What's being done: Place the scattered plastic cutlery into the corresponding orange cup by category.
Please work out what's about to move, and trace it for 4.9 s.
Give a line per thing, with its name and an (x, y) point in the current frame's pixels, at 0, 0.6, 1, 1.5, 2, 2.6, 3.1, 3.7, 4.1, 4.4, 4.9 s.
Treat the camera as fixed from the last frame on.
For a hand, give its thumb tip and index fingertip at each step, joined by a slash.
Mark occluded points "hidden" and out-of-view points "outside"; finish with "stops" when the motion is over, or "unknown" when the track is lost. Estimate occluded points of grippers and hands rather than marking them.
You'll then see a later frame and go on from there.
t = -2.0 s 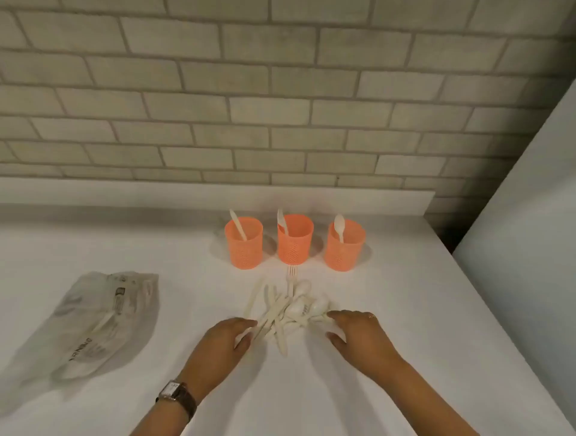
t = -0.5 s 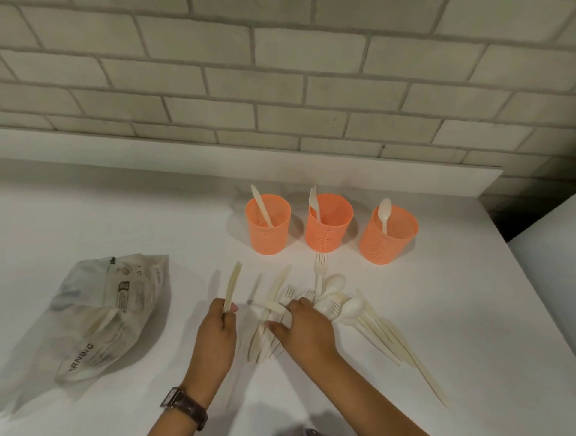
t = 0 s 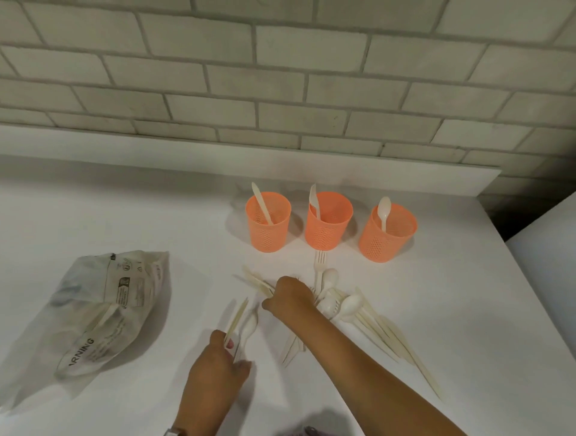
bunch of mixed plastic cutlery: (337, 310) (337, 310) (349, 308) (349, 306) (340, 311) (340, 312) (267, 283) (203, 267) (259, 254) (298, 259) (255, 253)
small bunch of plastic knives: (265, 286) (426, 335) (452, 337) (383, 303) (383, 325) (401, 328) (365, 272) (273, 186) (267, 195) (262, 202) (262, 202)
white plastic knife: hidden hidden hidden hidden hidden hidden hidden hidden hidden (307, 257) (291, 235)
left hand: (249, 356)/(232, 344) (269, 306)/(270, 313) (360, 316)/(309, 294) (353, 313)/(326, 303) (335, 329)/(322, 313) (330, 321)/(323, 305) (277, 283)/(277, 283) (227, 265)/(227, 261) (279, 260)/(277, 256) (310, 268)/(312, 258) (270, 261)/(271, 256)
right hand: (263, 301)/(278, 299) (415, 319)/(415, 333) (437, 321)/(427, 340) (372, 311)/(360, 317) (367, 308)/(352, 322) (386, 311)/(381, 304) (358, 262)/(346, 266) (266, 190)/(268, 186) (296, 227)/(297, 235) (305, 247)/(308, 254) (303, 212)/(305, 214)

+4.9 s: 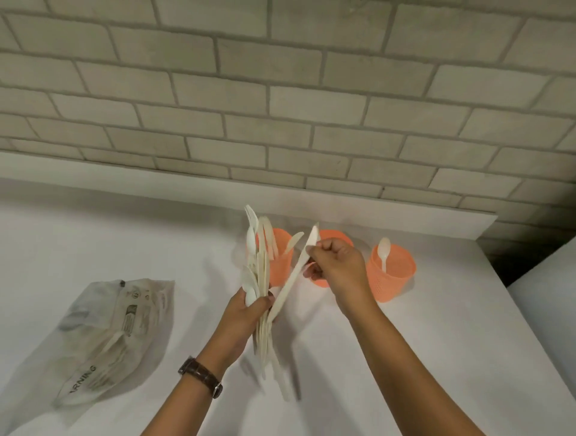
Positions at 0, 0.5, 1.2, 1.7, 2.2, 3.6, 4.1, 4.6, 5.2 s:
bunch of mixed plastic cutlery: (261, 288) (244, 288) (259, 285) (229, 295) (258, 278) (285, 277) (272, 276) (275, 279) (277, 271)
white plastic knife: hidden hidden (274, 269) (295, 196) hidden hidden hidden hidden hidden
white plastic fork: hidden hidden hidden hidden (265, 221) (310, 229) (359, 206) hidden hidden
left hand: (274, 295)/(275, 291) (260, 296)/(261, 288) (278, 286)/(276, 284) (252, 292)/(244, 289) (278, 285)/(269, 283) (296, 289)/(295, 287) (288, 289)/(288, 286) (289, 290)/(292, 285) (291, 279)/(294, 278)
right hand: (307, 250)/(309, 252) (289, 216)/(295, 213) (275, 253)/(279, 249) (299, 182)/(312, 182) (279, 242)/(290, 246) (318, 210)/(321, 230) (376, 183)/(372, 191) (288, 238)/(284, 238) (286, 240)/(280, 244)

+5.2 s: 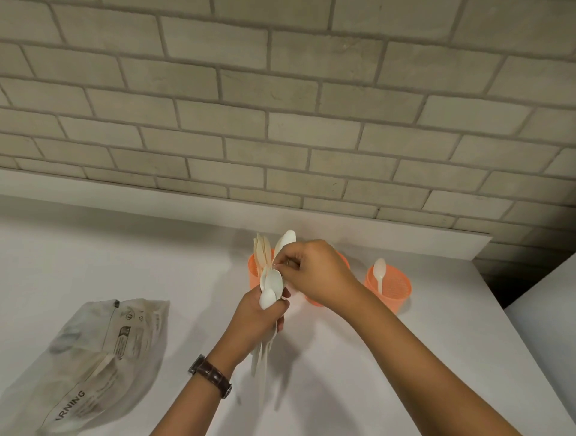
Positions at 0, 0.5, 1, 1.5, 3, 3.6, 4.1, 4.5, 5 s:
bunch of mixed plastic cutlery: (271, 292) (271, 294) (272, 298) (279, 300) (283, 282) (399, 266) (288, 261) (257, 267) (304, 272)
white plastic fork: (276, 270) (347, 203) hidden hidden hidden hidden hidden hidden hidden
white plastic fork: hidden hidden hidden (293, 286) (334, 261) (334, 261) (334, 261) hidden hidden
white plastic fork: hidden hidden hidden hidden hidden (396, 341) (365, 302) (344, 234) (333, 262)
left hand: (286, 301)/(289, 299) (281, 313)/(287, 306) (284, 313)/(291, 305) (292, 315)/(306, 306) (299, 267)/(298, 271) (410, 269)/(411, 252) (298, 259)/(303, 249) (269, 283)/(276, 261) (306, 283)/(316, 279)
right hand: (280, 262)/(274, 266) (376, 178)/(374, 178) (317, 252)/(315, 251) (294, 269)/(293, 266) (337, 276)/(330, 271) (388, 326)/(395, 326) (360, 313)/(366, 312) (337, 239)/(348, 239) (368, 288)/(364, 283)

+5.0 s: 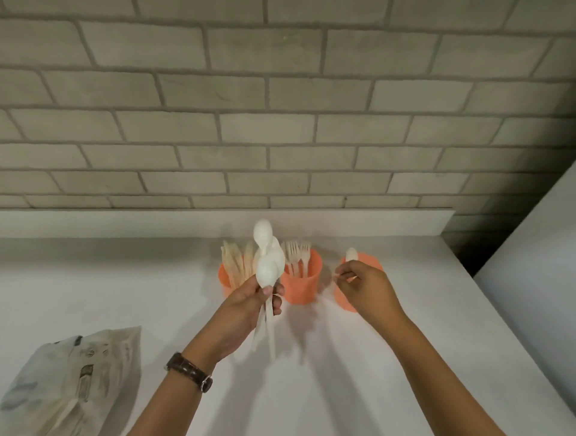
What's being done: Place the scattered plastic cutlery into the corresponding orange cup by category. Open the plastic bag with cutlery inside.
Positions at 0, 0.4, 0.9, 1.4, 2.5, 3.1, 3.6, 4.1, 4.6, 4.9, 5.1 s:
translucent plastic zip bag: (72, 385) (72, 385) (72, 385) (72, 385) outside outside outside outside outside outside outside
bunch of mixed plastic cutlery: (267, 277) (351, 239) (373, 254) (361, 273) hidden hidden hidden hidden hidden hidden hidden
left hand: (274, 286)/(284, 281) (358, 249)/(364, 244) (368, 261)/(372, 250) (257, 326)/(274, 313) outside outside outside outside outside outside outside
right hand: (339, 280)/(334, 275) (403, 323)/(399, 325) (413, 336)/(407, 337) (313, 349)/(308, 354) outside/(45, 355) outside outside (96, 249)/(100, 251) outside outside outside

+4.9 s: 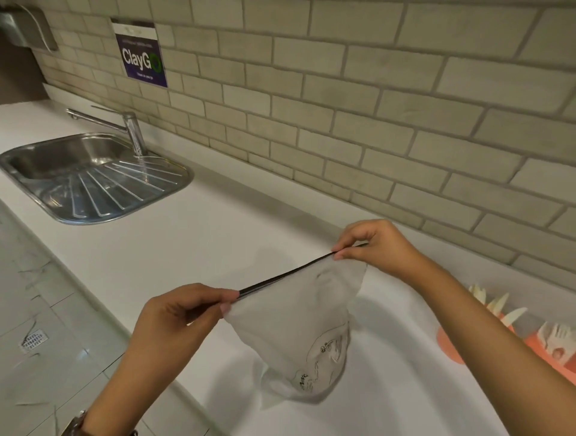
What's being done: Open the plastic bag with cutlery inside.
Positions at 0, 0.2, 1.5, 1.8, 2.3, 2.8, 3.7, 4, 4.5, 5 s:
translucent plastic zip bag: (299, 325) (301, 324) (344, 334) (328, 341) (316, 338) (309, 354) (312, 351) (311, 358) (309, 363) (317, 342)
left hand: (227, 307)/(243, 297) (223, 310)/(249, 302) (320, 326)/(283, 287) (283, 316)/(282, 334) (280, 283)/(273, 289) (255, 317)/(251, 304) (279, 303)/(267, 297) (277, 343)/(251, 327) (261, 355)/(262, 357) (269, 320)/(279, 305)
right hand: (333, 258)/(335, 251) (357, 249)/(355, 247) (355, 305)/(397, 245) (387, 307)/(403, 233) (358, 306)/(352, 304) (342, 339)/(364, 292) (338, 306)/(336, 303) (347, 323)/(358, 311) (353, 322)/(344, 327) (349, 309)/(341, 315)

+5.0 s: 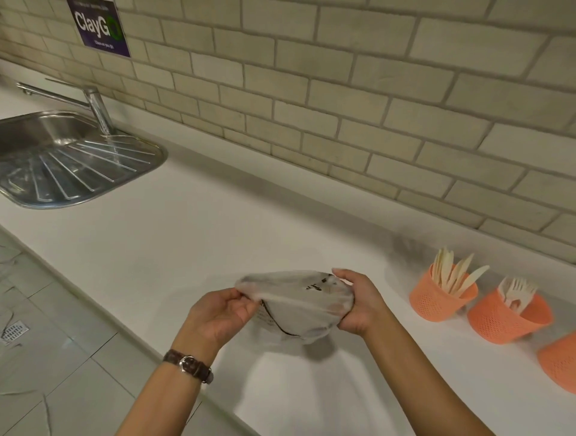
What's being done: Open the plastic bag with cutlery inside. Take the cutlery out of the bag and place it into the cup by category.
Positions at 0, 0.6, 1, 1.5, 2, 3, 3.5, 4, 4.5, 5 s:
translucent plastic zip bag: (292, 306) (276, 300) (274, 288) (270, 293) (279, 325) (285, 337) (283, 332) (278, 319) (284, 317) (284, 317)
bundle of cream plastic cutlery: hidden hidden hidden hidden hidden (289, 323) (280, 308) (256, 274) (296, 222) (482, 338)
left hand: (246, 290)/(256, 274) (227, 296)/(246, 302) (235, 297)/(242, 251) (228, 256)/(264, 243) (308, 254)/(313, 261) (280, 331)/(277, 307) (278, 317)/(269, 299) (260, 290)/(264, 263) (303, 224)/(313, 216) (488, 354)/(508, 339)
right hand: (325, 275)/(317, 281) (324, 278)/(314, 280) (324, 274)/(299, 262) (285, 315)/(290, 288) (295, 324)/(278, 306) (306, 355)/(293, 340) (316, 313)/(315, 318) (315, 296)/(310, 299) (355, 280)/(346, 272) (532, 321)/(532, 316)

